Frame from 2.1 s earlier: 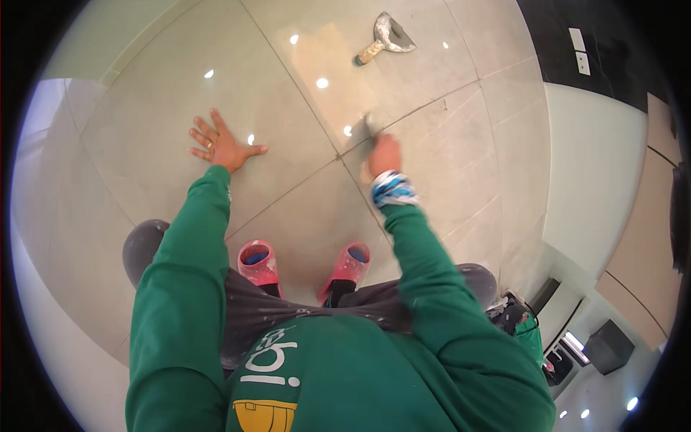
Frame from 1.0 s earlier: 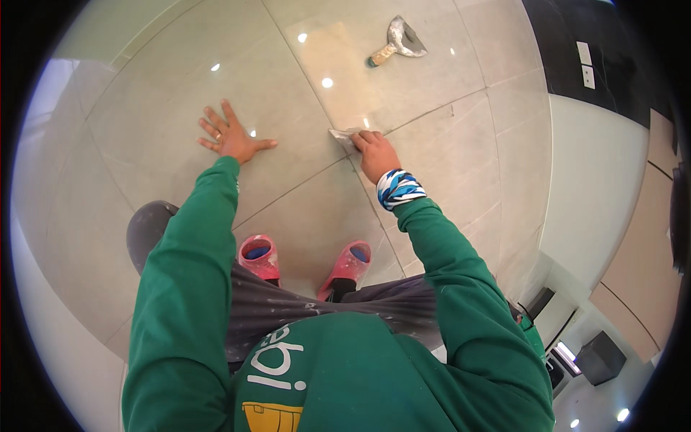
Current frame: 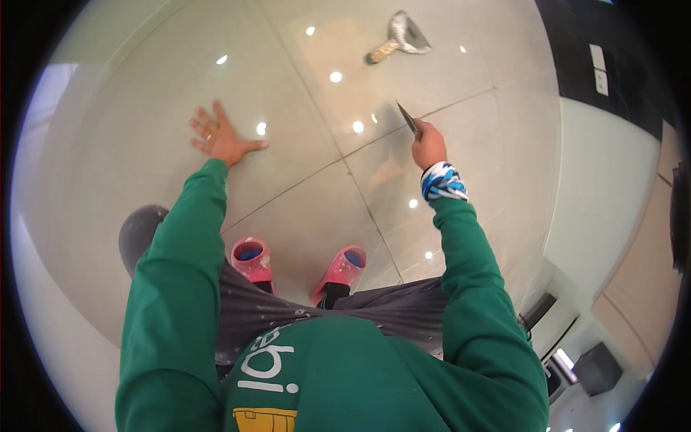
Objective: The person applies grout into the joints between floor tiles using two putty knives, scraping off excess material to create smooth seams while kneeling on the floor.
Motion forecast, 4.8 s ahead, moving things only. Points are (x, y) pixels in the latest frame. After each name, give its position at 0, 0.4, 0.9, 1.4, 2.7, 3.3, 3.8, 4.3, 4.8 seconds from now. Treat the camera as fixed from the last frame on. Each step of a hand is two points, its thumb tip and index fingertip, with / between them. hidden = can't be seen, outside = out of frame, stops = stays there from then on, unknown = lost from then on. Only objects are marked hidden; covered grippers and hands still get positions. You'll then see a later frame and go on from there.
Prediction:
flat metal scraper blade: (410, 121) (333, 133) (304, 147) (374, 140) (461, 302) (469, 308) (468, 306) (470, 296) (469, 280)
right hand: (415, 133)/(411, 120) (334, 160)/(336, 143) (316, 171)/(315, 158) (374, 162)/(372, 152) (462, 316)/(465, 301) (469, 319)/(472, 303) (465, 313)/(469, 303) (465, 304)/(468, 296) (462, 292)/(467, 278)

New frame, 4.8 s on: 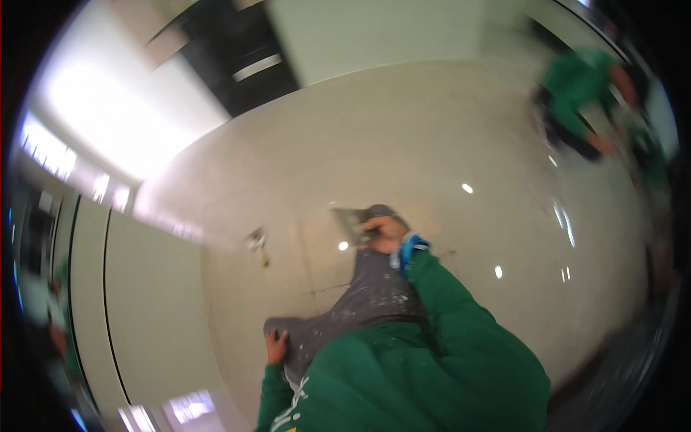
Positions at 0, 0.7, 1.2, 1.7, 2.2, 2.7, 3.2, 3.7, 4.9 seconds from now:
wide putty knife with wooden handle: (257, 243) (257, 243) (257, 243) (257, 243) (257, 243) (257, 243) (257, 243) (257, 243) (278, 246)
flat metal scraper blade: (354, 224) (363, 211) (369, 210) (362, 215) (358, 214) (357, 214) (355, 215) (338, 228) (334, 220)
left hand: (289, 332)/(279, 327) (304, 332)/(292, 327) (300, 330)/(290, 325) (301, 331)/(290, 326) (303, 331)/(292, 327) (303, 332)/(292, 327) (306, 333)/(295, 329) (312, 332)/(301, 329) (285, 249)/(280, 258)
right hand: (368, 226)/(356, 224) (377, 213)/(364, 210) (381, 214)/(368, 212) (375, 217)/(361, 216) (371, 217)/(359, 217) (368, 217)/(357, 218) (362, 211)/(351, 215) (341, 222)/(335, 227) (340, 219)/(332, 226)

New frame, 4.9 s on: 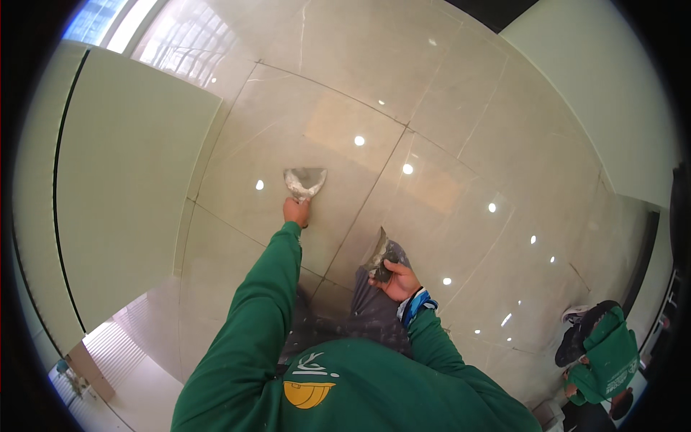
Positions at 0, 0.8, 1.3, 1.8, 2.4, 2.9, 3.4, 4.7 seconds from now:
wide putty knife with wooden handle: (303, 188) (327, 388) (325, 401) outside outside (280, 429) outside (333, 294)
flat metal scraper blade: (382, 255) (361, 313) (374, 347) (365, 378) (369, 339) (361, 386) (317, 361) (413, 216)
left hand: (308, 199)/(297, 201) (320, 307)/(315, 301) (305, 329)/(309, 328) (300, 390)/(309, 366) (294, 386)/(280, 378) (292, 368)/(289, 351) (280, 402)/(278, 376) (321, 279)/(321, 260)
right hand: (388, 261)/(376, 259) (380, 316)/(361, 317) (389, 349)/(370, 345) (377, 376)/(358, 384) (384, 347)/(367, 336) (366, 392)/(352, 378) (351, 355)/(301, 366) (419, 233)/(414, 214)

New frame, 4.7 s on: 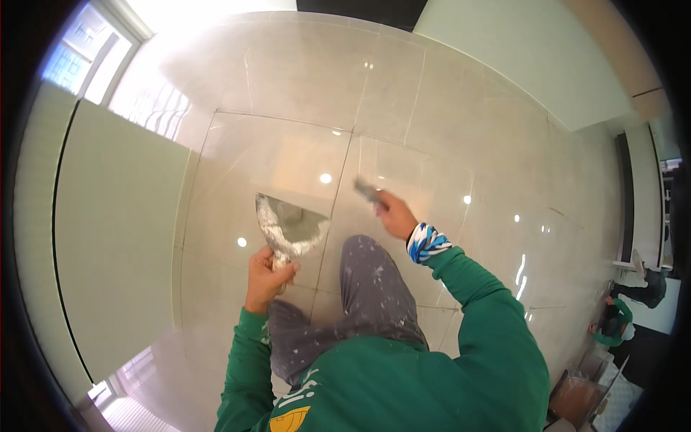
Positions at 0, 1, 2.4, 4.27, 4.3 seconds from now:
wide putty knife with wooden handle: (287, 234) (274, 105) (277, 112) (267, 62) (267, 62)
flat metal scraper blade: (368, 191) (384, 151) (318, 82) (300, 46) (297, 40)
left hand: (295, 263)/(292, 247) (285, 118)/(277, 113) (279, 118)/(274, 111) (264, 71)/(258, 68) (263, 72)/(258, 68)
right hand: (379, 204)/(369, 189) (386, 167)/(391, 147) (322, 93)/(324, 75) (303, 47)/(307, 45) (300, 40)/(301, 40)

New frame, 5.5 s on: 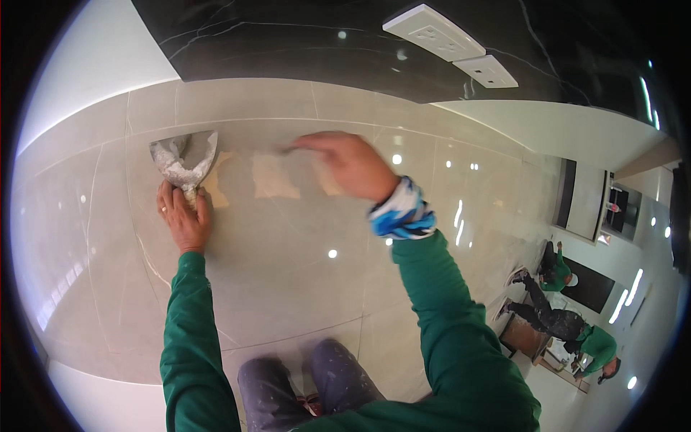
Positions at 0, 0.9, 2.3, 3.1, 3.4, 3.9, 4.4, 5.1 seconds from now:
flat metal scraper blade: (289, 148) (378, 101) (379, 104) (385, 113) (388, 113) (387, 133) (379, 129) (382, 123)
right hand: (322, 157)/(299, 146) (399, 113)/(385, 98) (384, 116)/(387, 116) (405, 126)/(387, 109) (414, 124)/(398, 111) (415, 134)/(393, 127) (407, 134)/(389, 124) (399, 133)/(384, 117)

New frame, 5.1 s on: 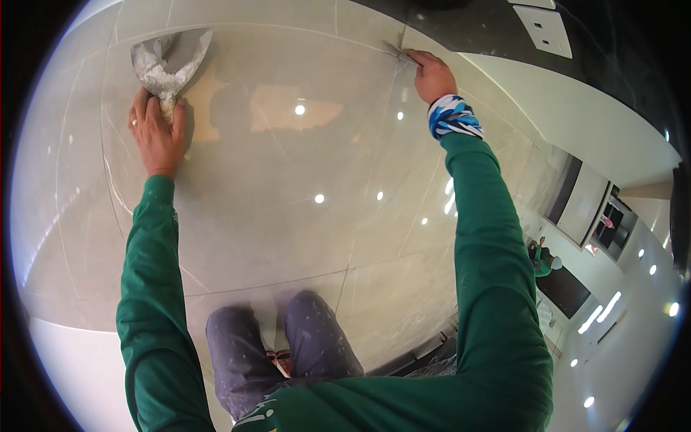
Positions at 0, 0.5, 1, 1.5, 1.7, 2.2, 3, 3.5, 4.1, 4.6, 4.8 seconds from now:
wide putty knife with wooden handle: (170, 71) (167, 74) (173, 72) (167, 72) (146, 126) (132, 166) (133, 175) (143, 169) (147, 168) (143, 173) (151, 164)
flat metal scraper blade: (401, 55) (376, 64) (356, 51) (320, 41) (303, 48) (278, 38) (218, 44) (185, 41) (141, 48) (122, 64) (131, 56)
left hand: (178, 101)/(162, 97) (177, 104)/(160, 99) (179, 102)/(163, 96) (182, 104)/(165, 100) (161, 153)/(142, 144) (151, 194)/(134, 191) (153, 197)/(136, 194) (157, 196)/(139, 191) (159, 196)/(143, 193) (158, 199)/(142, 196) (164, 196)/(147, 192)
right hand: (418, 70)/(405, 50) (397, 80)/(383, 60) (377, 68)/(362, 48) (336, 62)/(325, 41) (324, 59)/(313, 39) (300, 46)/(287, 27) (234, 48)/(227, 30) (198, 50)/(192, 32) (157, 55)/(149, 37) (136, 60)/(132, 44) (146, 58)/(140, 43)

